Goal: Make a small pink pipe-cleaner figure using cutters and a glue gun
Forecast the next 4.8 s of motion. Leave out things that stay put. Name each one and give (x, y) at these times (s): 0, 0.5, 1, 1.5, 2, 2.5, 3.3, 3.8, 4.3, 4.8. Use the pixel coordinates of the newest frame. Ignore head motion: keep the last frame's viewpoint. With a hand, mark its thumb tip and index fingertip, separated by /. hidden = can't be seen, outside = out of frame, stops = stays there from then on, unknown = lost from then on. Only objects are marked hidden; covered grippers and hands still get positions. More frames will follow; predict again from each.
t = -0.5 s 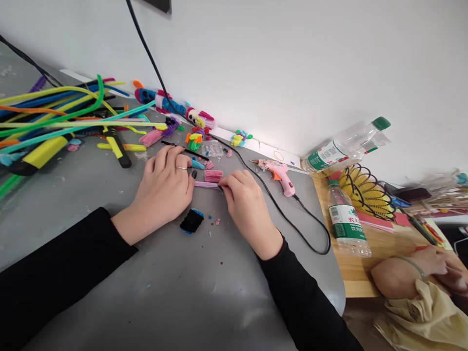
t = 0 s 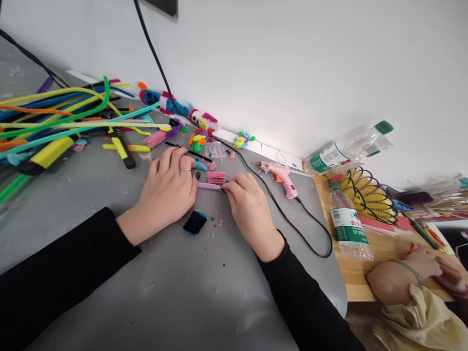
right hand: (231, 186)/(220, 193) (231, 188)/(218, 191) (229, 198)/(216, 188) (223, 200)/(212, 185) stops

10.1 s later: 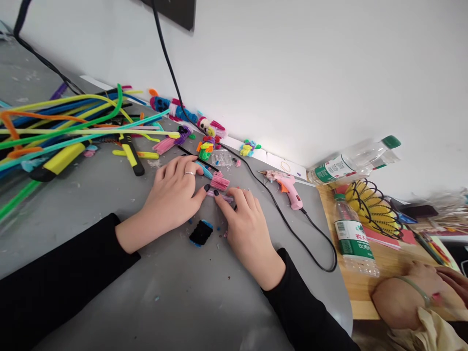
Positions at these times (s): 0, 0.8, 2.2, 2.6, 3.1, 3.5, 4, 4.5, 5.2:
light pink pipe-cleaner strip: (212, 193) (213, 193) (213, 194) (213, 193) (214, 194) (212, 192) (216, 194) (218, 189) (241, 171)
left hand: (200, 184)/(200, 176) (196, 184)/(198, 176) (196, 183)/(200, 175) (194, 181)/(200, 174) (198, 181)/(202, 173) (199, 180)/(201, 174) (202, 186)/(202, 175) (198, 170)/(206, 163) (229, 159)/(230, 164)
right hand: (236, 213)/(216, 196) (239, 211)/(221, 203) (240, 209)/(224, 206) (241, 209)/(225, 206) (240, 208)/(224, 205) (230, 207)/(215, 197) (239, 206)/(223, 205) (237, 197)/(230, 200) (243, 178)/(246, 167)

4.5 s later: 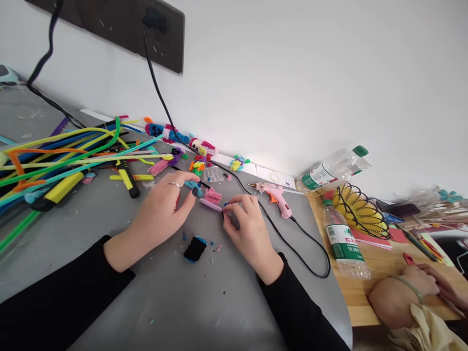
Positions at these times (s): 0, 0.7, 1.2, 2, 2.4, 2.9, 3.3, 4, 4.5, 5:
light pink pipe-cleaner strip: (211, 205) (230, 186) (224, 190) (223, 186) (223, 186) (228, 189) (234, 196) (231, 193) (218, 205) (217, 208)
left hand: (191, 189)/(198, 182) (218, 177)/(220, 181) (229, 183)/(220, 194) (225, 179)/(221, 197) (225, 179)/(222, 198) (228, 193)/(229, 205) (225, 206)/(238, 192) (218, 189)/(223, 191) (212, 197)/(216, 196) (212, 202)/(219, 202)
right hand: (229, 211)/(222, 214) (232, 193)/(234, 183) (228, 192)/(224, 196) (229, 190)/(226, 199) (229, 192)/(228, 199) (231, 192)/(233, 202) (230, 193)/(233, 201) (229, 200)/(223, 186) (274, 194)/(280, 201) (277, 197)/(288, 195)

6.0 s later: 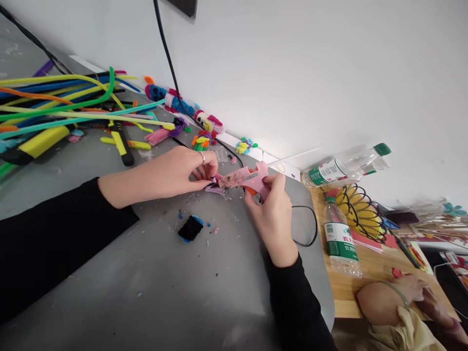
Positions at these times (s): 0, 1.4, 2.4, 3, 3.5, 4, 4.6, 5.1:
light pink pipe-cleaner strip: (214, 189) (214, 191) (214, 190) (213, 191) (213, 191) (214, 192) (227, 182) (231, 167)
pink hot glue gun: (249, 177) (249, 180) (253, 180) (256, 180) (257, 181) (262, 183) (275, 177) (281, 175)
left hand: (214, 183)/(211, 178) (210, 182)/(210, 180) (209, 182)/(209, 181) (209, 183)/(208, 183) (208, 183)/(208, 183) (210, 183)/(213, 184) (219, 177)/(221, 183) (216, 165)/(220, 165)
right hand: (249, 191)/(262, 185) (251, 190)/(263, 186) (257, 191)/(267, 189) (260, 190)/(271, 189) (262, 190)/(271, 189) (265, 192)/(276, 189) (272, 178)/(283, 181) (217, 183)/(220, 172)

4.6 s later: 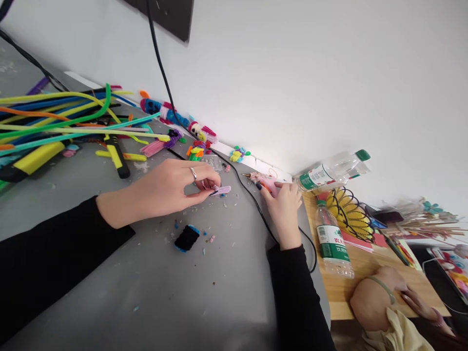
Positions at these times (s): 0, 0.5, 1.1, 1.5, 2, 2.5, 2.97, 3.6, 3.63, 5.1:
light pink pipe-cleaner strip: (222, 190) (225, 176) (230, 184) (222, 187) (221, 189) (220, 188) (219, 190) (218, 195) (217, 196) (162, 116)
left hand: (213, 186)/(216, 192) (211, 175)/(215, 175) (218, 181)/(219, 189) (221, 189)/(228, 169) (223, 193)/(233, 173) (220, 188)/(229, 175) (219, 189)/(228, 178) (217, 196)/(222, 194) (217, 196)/(221, 195) (159, 120)/(156, 116)
right hand: (265, 184)/(276, 186) (212, 192)/(215, 181) (222, 194)/(218, 191) (221, 198)/(213, 196) (221, 201)/(212, 201) (220, 200)/(214, 205) (220, 201)/(214, 208) (223, 202)/(216, 206) (223, 202)/(216, 206) (251, 186)/(249, 203)

